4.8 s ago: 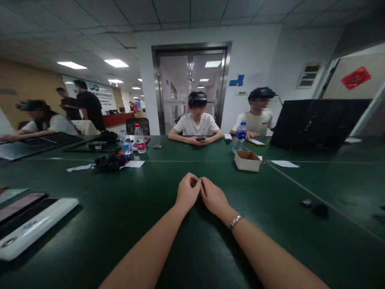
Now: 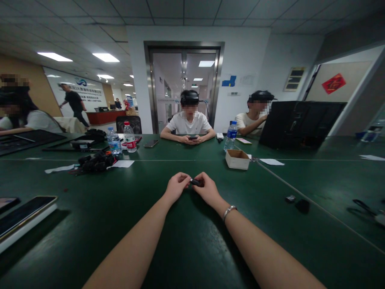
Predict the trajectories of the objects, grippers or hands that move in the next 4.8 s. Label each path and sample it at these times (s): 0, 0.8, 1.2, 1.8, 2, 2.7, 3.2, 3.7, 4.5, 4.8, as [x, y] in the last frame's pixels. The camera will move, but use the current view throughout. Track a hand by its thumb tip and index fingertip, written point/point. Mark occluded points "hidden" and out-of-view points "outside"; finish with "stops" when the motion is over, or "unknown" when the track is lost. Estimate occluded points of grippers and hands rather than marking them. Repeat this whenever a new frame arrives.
right hand: [195, 186]/[196, 181] [194, 179]/[195, 176] stops

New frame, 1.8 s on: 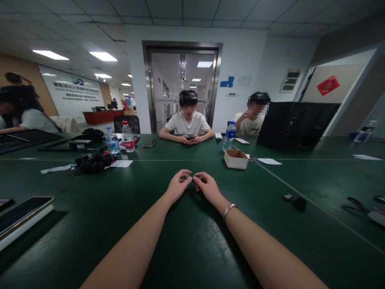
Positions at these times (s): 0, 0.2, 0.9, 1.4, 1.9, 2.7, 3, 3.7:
right hand: [193, 178]/[194, 177] [193, 178]/[194, 177] [193, 178]/[194, 177] [193, 178]/[193, 177] [192, 178]/[193, 177] [192, 179]/[193, 178] [192, 178]/[193, 177] [187, 188]/[193, 177]

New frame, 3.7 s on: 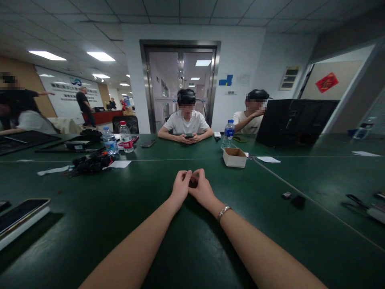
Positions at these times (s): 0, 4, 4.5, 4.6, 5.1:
right hand: [185, 187]/[191, 176] [183, 191]/[185, 185] stops

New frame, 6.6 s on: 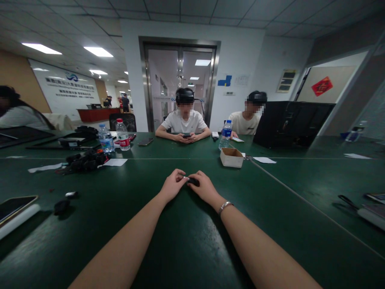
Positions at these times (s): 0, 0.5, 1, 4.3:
left hand: [187, 179]/[186, 175] [187, 175]/[184, 182] [186, 175]/[184, 182] [55, 206]/[61, 207]

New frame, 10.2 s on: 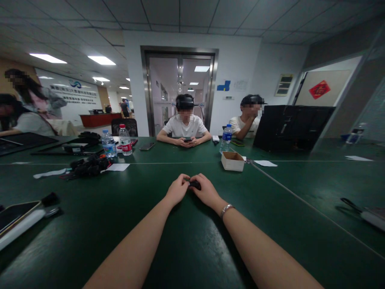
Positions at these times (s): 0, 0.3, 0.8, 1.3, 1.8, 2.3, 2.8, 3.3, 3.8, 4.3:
left hand: [188, 180]/[190, 180] [188, 181]/[190, 180] [187, 182]/[190, 180] [189, 178]/[188, 188] stops

